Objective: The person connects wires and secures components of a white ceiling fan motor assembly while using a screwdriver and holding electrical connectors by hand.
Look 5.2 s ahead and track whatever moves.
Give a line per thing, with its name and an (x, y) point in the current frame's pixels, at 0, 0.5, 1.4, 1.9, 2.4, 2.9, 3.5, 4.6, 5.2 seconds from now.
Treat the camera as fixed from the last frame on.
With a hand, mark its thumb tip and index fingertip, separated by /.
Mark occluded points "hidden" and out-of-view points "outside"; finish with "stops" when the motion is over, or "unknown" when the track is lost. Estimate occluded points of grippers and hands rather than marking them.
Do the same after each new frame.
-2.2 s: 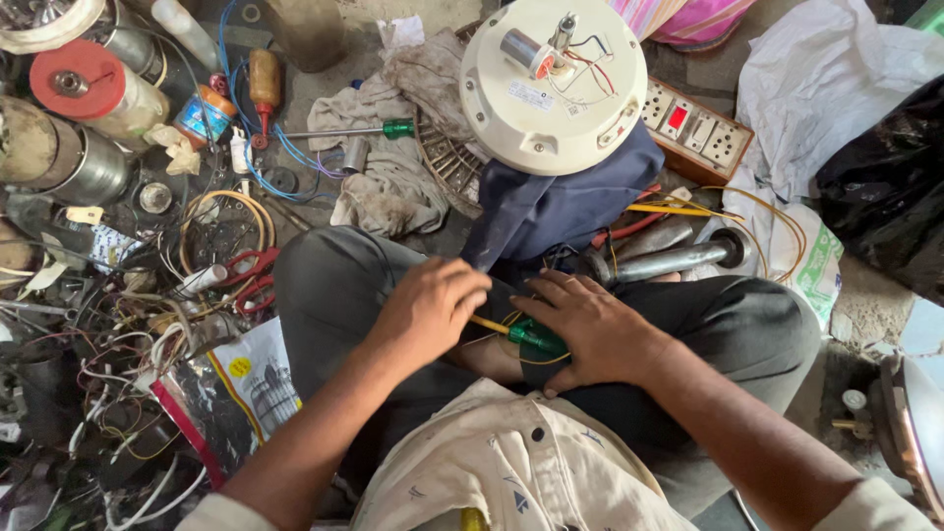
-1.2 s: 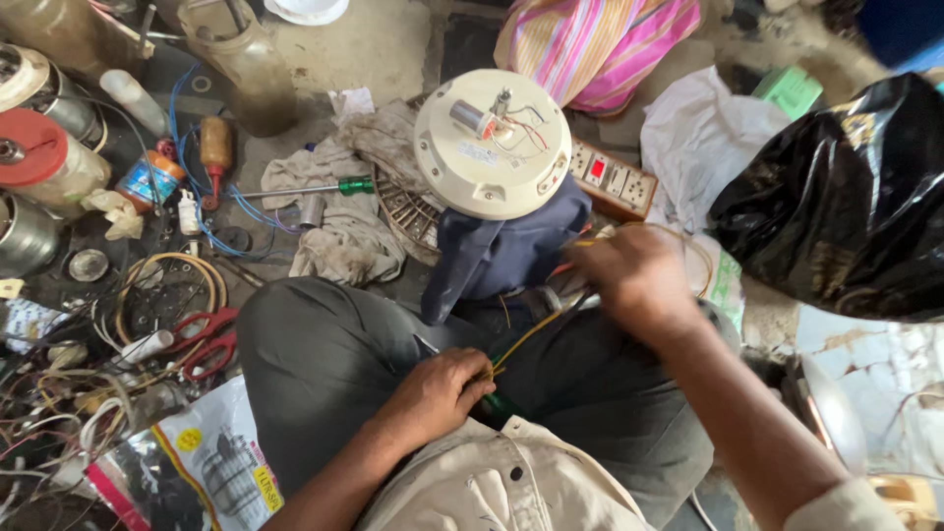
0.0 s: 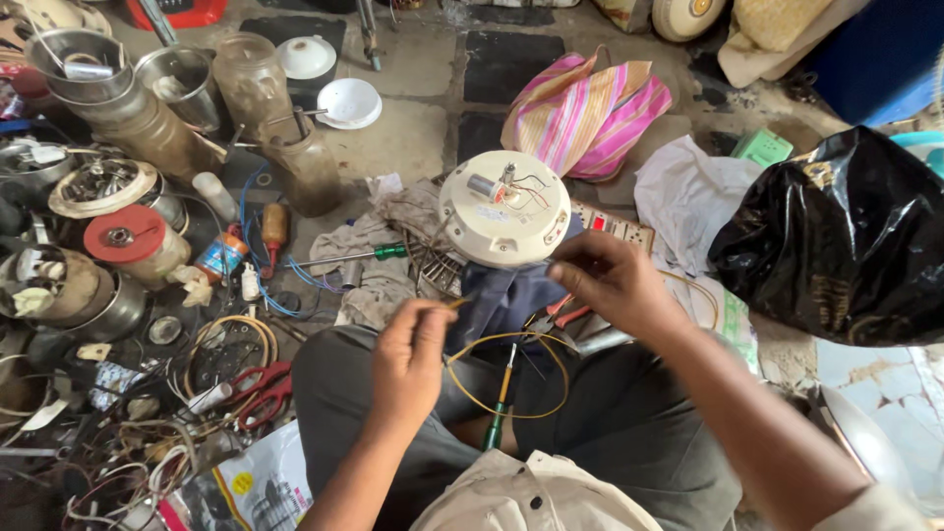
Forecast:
yellow test lead wires with probes: (501, 336) (424, 400) (481, 371) (474, 381) (442, 415) (363, 349) (354, 341) (397, 383) (535, 332)
left hand: (437, 313)/(444, 316) (313, 322)/(350, 317) (435, 315)/(446, 303) (418, 275)/(402, 275) (348, 283)/(364, 295) (339, 308)/(364, 308) (327, 311)/(351, 313) (363, 282)/(377, 280) (534, 260)/(525, 253)
right hand: (554, 270)/(556, 258) (403, 326)/(420, 310) (470, 368)/(465, 356) (507, 361)/(491, 336) (592, 253)/(594, 255) (637, 280)/(660, 260) (662, 225)/(668, 220) (638, 230)/(644, 226) (540, 270)/(524, 266)

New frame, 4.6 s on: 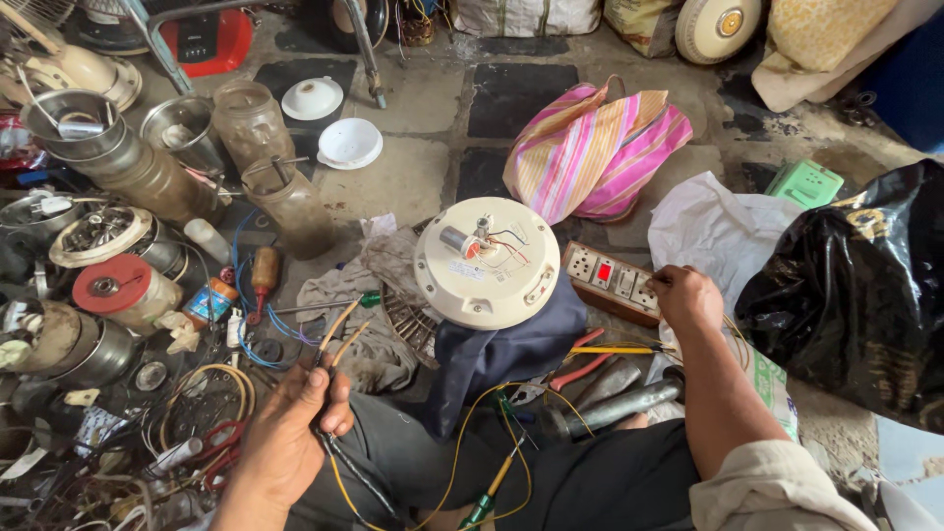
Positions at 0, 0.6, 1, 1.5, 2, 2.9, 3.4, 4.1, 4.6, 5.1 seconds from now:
yellow test lead wires with probes: (361, 479) (509, 434) (504, 385) (500, 380) (498, 381) (500, 381) (504, 378) (508, 375) (512, 374) (523, 374)
left hand: (315, 375)/(333, 370) (506, 351)/(499, 338) (460, 301)/(468, 305) (463, 299)/(471, 304) (475, 295)/(479, 301) (468, 288)/(471, 290) (482, 291)/(485, 290) (495, 291)/(493, 288) (501, 295)/(495, 290) (524, 293)/(514, 268)
right hand: (649, 285)/(656, 280) (520, 354)/(503, 347) (561, 323)/(554, 331) (550, 315)/(552, 325) (544, 318)/(548, 325) (548, 316)/(552, 323) (569, 300)/(566, 295) (566, 305)/(564, 300) (558, 305)/(559, 299) (554, 306)/(556, 301)

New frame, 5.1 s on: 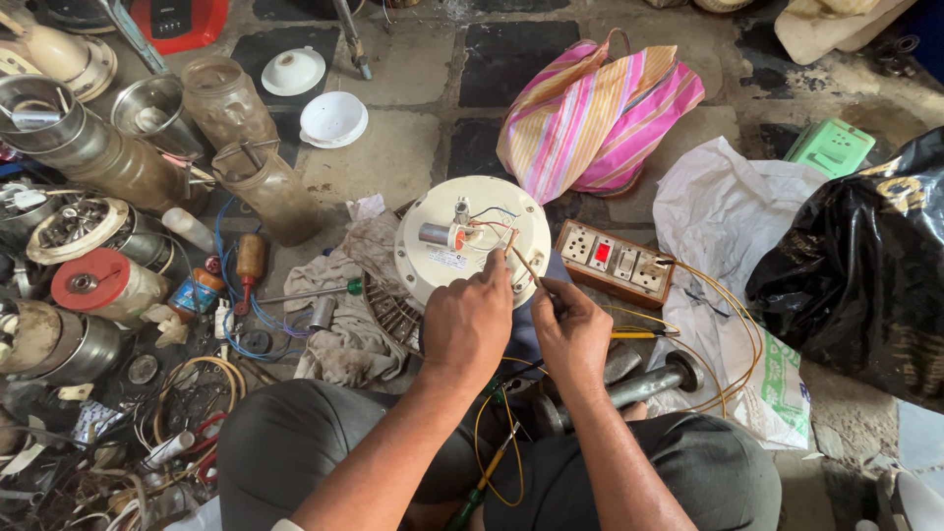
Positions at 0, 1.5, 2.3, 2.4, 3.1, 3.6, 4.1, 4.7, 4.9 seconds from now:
left hand: (505, 278)/(494, 251) (424, 252)/(420, 230) stops
right hand: (540, 289)/(544, 284) (600, 292)/(597, 290) (570, 289)/(566, 283) (576, 286)/(572, 280) (538, 306)/(531, 298) (563, 297)/(558, 288) stops

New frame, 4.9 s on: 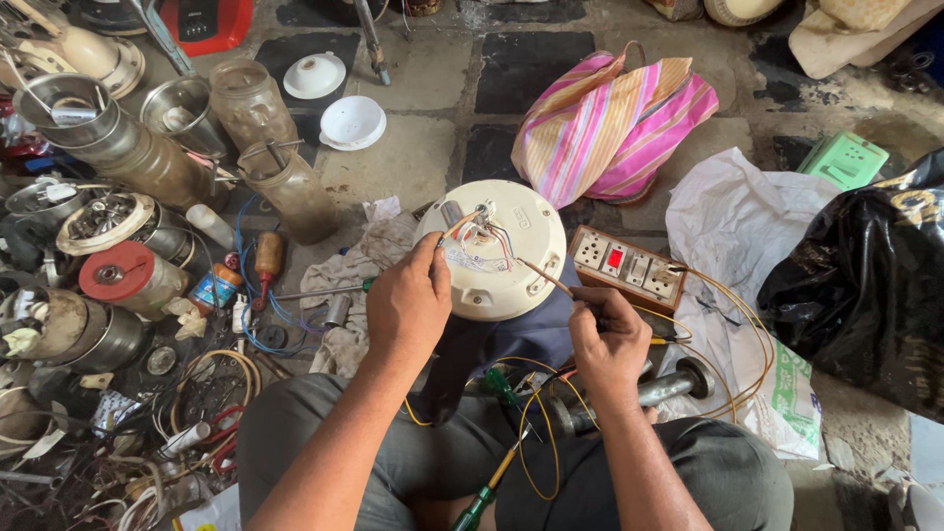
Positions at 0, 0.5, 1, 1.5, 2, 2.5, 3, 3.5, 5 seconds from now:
yellow test lead wires with probes: (510, 361) (511, 360) (509, 361) (509, 361) (512, 379) (500, 402) (520, 393) (521, 391) (515, 399)
left hand: (442, 254)/(437, 237) (440, 254)/(437, 236) (441, 253)/(436, 236) (440, 255)/(437, 236) (461, 296)/(470, 293) (467, 336)/(463, 326) (471, 319)/(469, 310) (482, 312)/(479, 304) (489, 331)/(492, 319)
right hand: (581, 304)/(574, 294) (602, 302)/(597, 297) (593, 302)/(587, 293) (585, 303)/(577, 296) (549, 323)/(563, 317) (484, 366)/(489, 349) (563, 320)/(565, 316) (563, 319)/(565, 315) (532, 336)/(544, 330)

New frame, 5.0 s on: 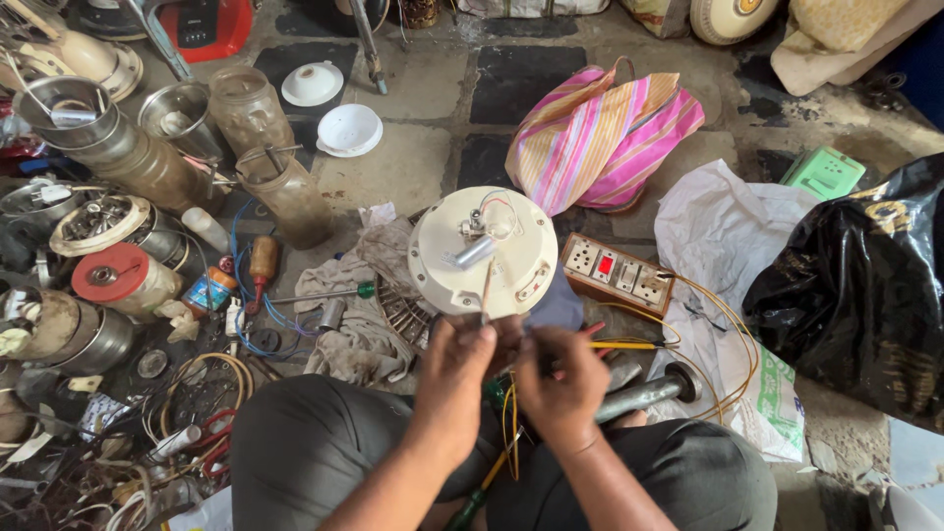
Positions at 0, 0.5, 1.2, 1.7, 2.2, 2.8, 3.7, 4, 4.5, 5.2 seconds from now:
yellow test lead wires with probes: (510, 398) (464, 377) (438, 397) (485, 387) stops
left hand: (486, 331)/(489, 319) (376, 317)/(375, 307) (324, 309)/(329, 310) (495, 244)/(481, 203) (488, 240)/(486, 207) (494, 245)/(489, 208) (447, 239)/(460, 212) (455, 245)/(457, 228) (460, 260)/(476, 232) (476, 263)/(478, 251)
right hand: (528, 336)/(540, 330) (646, 274)/(650, 243) (694, 280)/(716, 265) (502, 272)/(521, 227) (515, 260)/(528, 231) (524, 244)/(547, 214) (507, 247)/(525, 236) (491, 267)/(503, 256) (482, 263)/(488, 259) (492, 270)/(494, 258)

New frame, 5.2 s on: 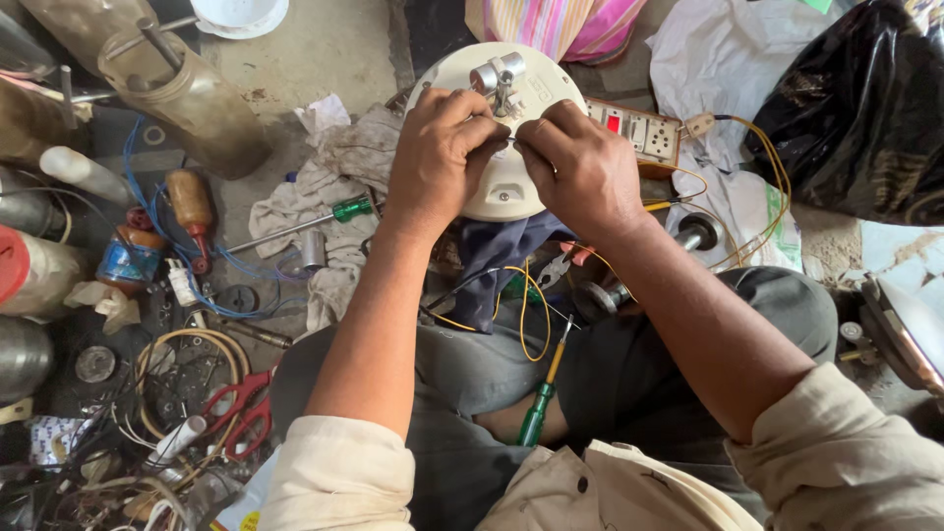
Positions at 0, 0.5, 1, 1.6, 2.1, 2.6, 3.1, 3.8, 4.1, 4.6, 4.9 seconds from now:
white ceiling fan motor: (496, 130) (508, 113) (504, 120) (503, 123) stops
small green-handled screwdriver: (528, 292) (528, 292) (528, 292) (559, 270) (632, 240) (638, 221) (573, 179) (569, 169) (552, 154) (558, 171) (551, 158)
left hand: (497, 145)/(502, 128) (491, 114)/(484, 104) (492, 110)/(481, 104) (493, 105)/(483, 101) (496, 107)/(485, 100) (502, 110)/(490, 101) (504, 109)/(491, 101) stops
right hand: (523, 152)/(526, 135) (583, 231)/(590, 228) (542, 295)/(541, 282) (563, 293)/(571, 259) (613, 250)/(620, 242) (635, 231)/(644, 203) (565, 190)/(572, 164) (568, 186)/(567, 154) (567, 158)/(568, 124) (560, 162)/(575, 139) (572, 160)/(563, 157)

